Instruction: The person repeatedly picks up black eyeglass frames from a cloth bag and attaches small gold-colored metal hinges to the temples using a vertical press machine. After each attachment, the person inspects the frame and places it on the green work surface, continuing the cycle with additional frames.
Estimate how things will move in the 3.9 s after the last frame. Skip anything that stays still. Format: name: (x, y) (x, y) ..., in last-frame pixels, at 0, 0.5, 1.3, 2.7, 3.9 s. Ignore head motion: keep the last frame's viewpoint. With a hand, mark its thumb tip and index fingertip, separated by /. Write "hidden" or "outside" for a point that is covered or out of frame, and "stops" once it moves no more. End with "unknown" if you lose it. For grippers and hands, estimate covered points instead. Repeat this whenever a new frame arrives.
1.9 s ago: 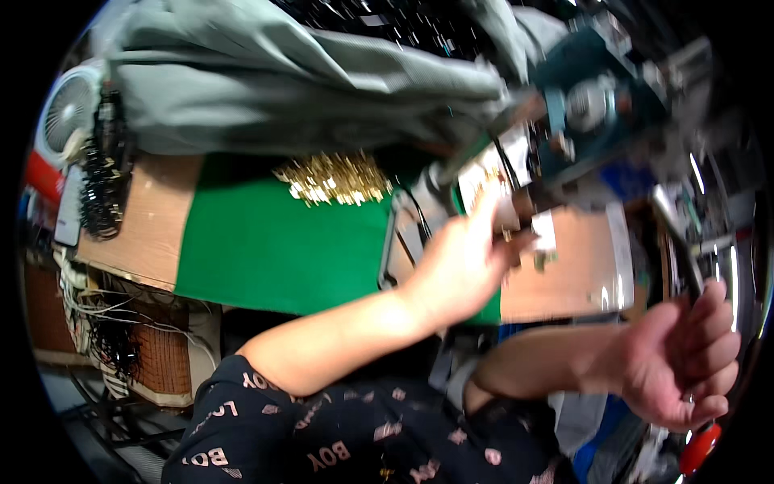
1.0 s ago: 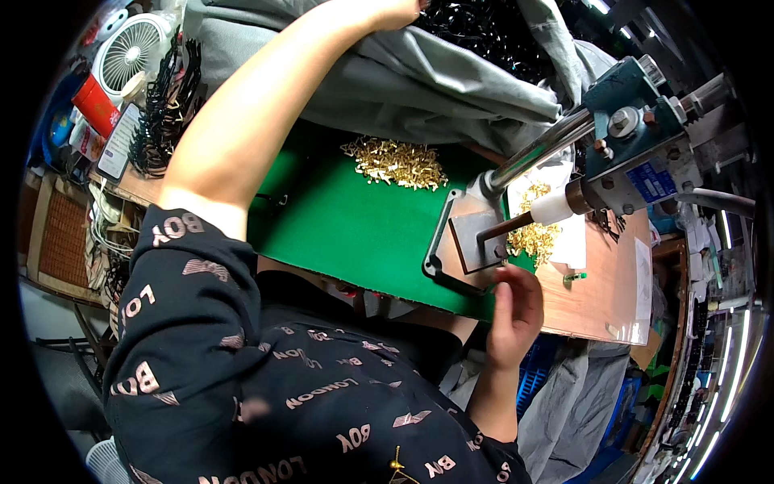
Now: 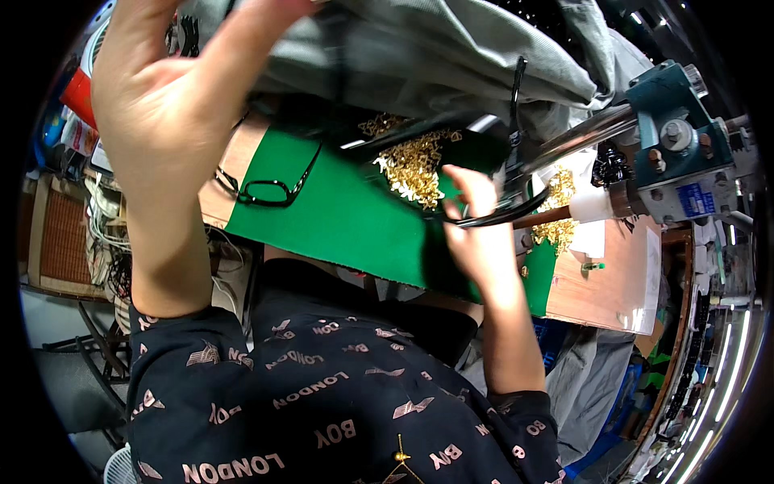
black eyeglass frame: (423, 151) (282, 234) (421, 232) (516, 247) (537, 225)
small gold metal hinge: hidden (422, 200) (461, 250) hidden (560, 183)
right hand: (451, 204)/(453, 173) (429, 207)/(429, 197) (461, 254)/(471, 236) (519, 291)/(518, 265) (724, 287)/(714, 280)

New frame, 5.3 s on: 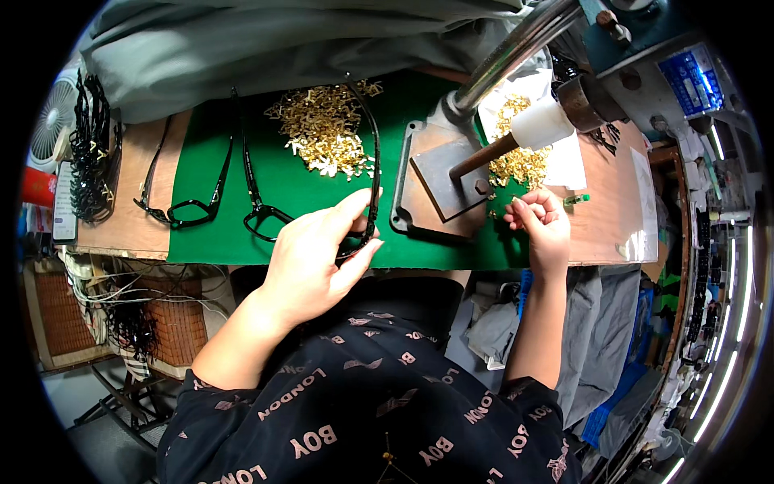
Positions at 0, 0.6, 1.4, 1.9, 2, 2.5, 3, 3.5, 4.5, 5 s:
black eyeglass frame: (312, 227) (361, 237) (354, 244) (262, 218) (268, 225) (276, 225) (299, 228) (339, 237) (530, 162) (518, 165)
small gold metal hinge: (513, 203) (473, 215) (447, 230) (378, 234) (379, 233) (382, 229) (387, 225) (401, 254) (555, 145) hidden
left hand: (369, 244)/(369, 192) (410, 265)/(416, 202) (413, 260)/(417, 178) (322, 207)/(298, 128) (327, 226)/(303, 140) (335, 239)/(328, 165) (354, 251)/(356, 179) (387, 278)/(397, 198) (558, 179)/(534, 90) (546, 182)/(526, 87)
right hand: (515, 202)/(520, 200) (479, 219)/(478, 204) (446, 236)/(458, 223) (397, 244)/(397, 223) (389, 249)/(387, 225) (384, 246)/(384, 241) (403, 240)/(394, 218) (409, 255)/(419, 225) (709, 190)/(711, 163) unknown

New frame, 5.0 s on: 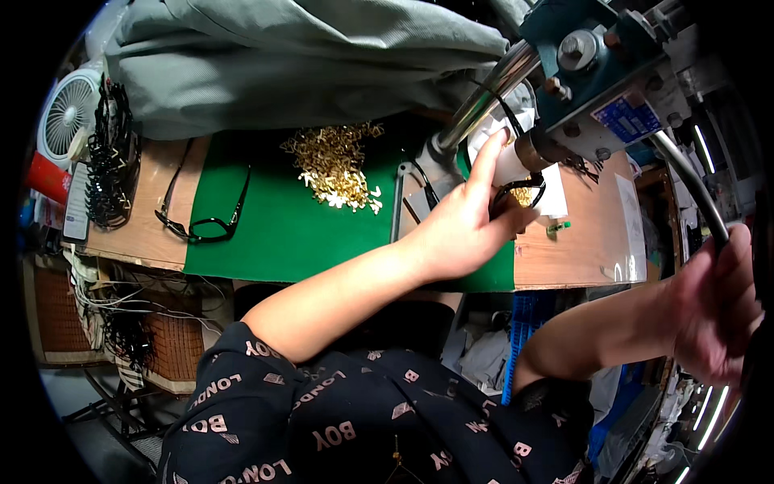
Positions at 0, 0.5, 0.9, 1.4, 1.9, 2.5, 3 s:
black eyeglass frame: (490, 196) (489, 192) (335, 262) (205, 208) (198, 223) stops
black eyeglass frame: hidden hidden hidden hidden hidden (172, 305) (270, 241)
metal press lever with red knob: (701, 200) (713, 177) (720, 157) (728, 131) (728, 131) hidden hidden
left hand: (520, 209)/(503, 130) (508, 204)/(489, 138) (388, 263)/(394, 207) (229, 193)/(232, 168) outside (141, 212)/(142, 133) (267, 280)/(268, 206)

